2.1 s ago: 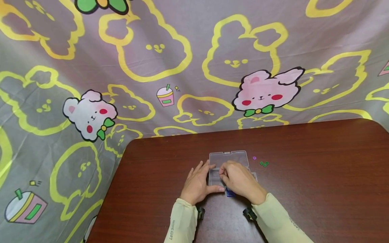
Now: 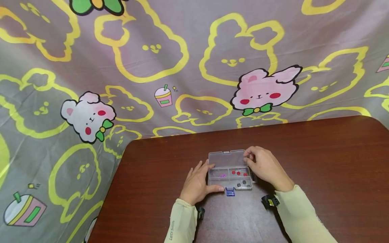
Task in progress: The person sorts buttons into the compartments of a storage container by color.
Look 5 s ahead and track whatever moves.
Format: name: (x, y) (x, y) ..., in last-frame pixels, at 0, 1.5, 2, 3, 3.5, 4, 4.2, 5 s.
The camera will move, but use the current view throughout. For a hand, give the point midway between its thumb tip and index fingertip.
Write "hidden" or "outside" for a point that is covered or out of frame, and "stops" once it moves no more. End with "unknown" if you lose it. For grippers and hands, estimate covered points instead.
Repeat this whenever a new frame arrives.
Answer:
right hand: (244, 159) (254, 158) (255, 158) (255, 158) (255, 159) (255, 159) (254, 158) (252, 157)

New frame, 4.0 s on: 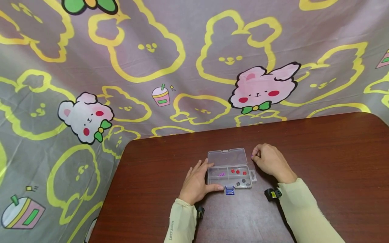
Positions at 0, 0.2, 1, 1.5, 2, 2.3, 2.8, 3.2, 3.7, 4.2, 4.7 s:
right hand: (254, 157) (254, 156) (251, 155) (249, 155) (245, 156) (241, 159) (237, 161) (234, 164) (231, 167) (228, 170) (227, 172)

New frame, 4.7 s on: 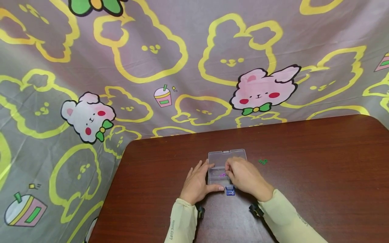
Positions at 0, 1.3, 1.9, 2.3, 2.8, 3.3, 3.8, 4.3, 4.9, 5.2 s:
right hand: (228, 173) (228, 176) (226, 174) (229, 171) (237, 167) (247, 165) (256, 165) (265, 163) stops

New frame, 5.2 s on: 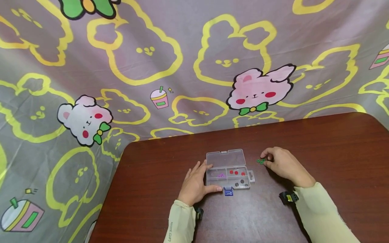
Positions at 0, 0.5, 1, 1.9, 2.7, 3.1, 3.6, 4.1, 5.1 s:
right hand: (263, 162) (263, 162) (264, 162) (265, 163) (264, 162) (263, 162) (258, 162) (253, 165) (238, 174)

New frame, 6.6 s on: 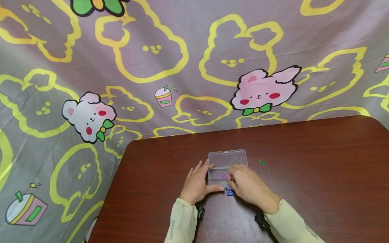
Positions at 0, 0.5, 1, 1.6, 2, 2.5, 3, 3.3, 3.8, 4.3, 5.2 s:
right hand: (229, 184) (228, 184) (228, 184) (228, 182) (232, 178) (237, 175) (243, 172) (245, 169) (251, 167) (257, 166) (262, 163)

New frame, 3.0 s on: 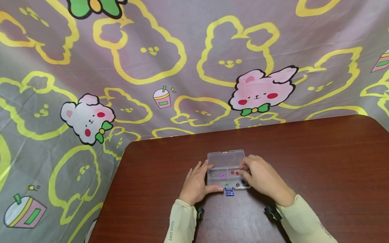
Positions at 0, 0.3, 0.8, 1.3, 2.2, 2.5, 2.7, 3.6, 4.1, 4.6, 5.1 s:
right hand: (241, 172) (244, 170) (250, 167) (255, 165) (260, 163) (261, 163) stops

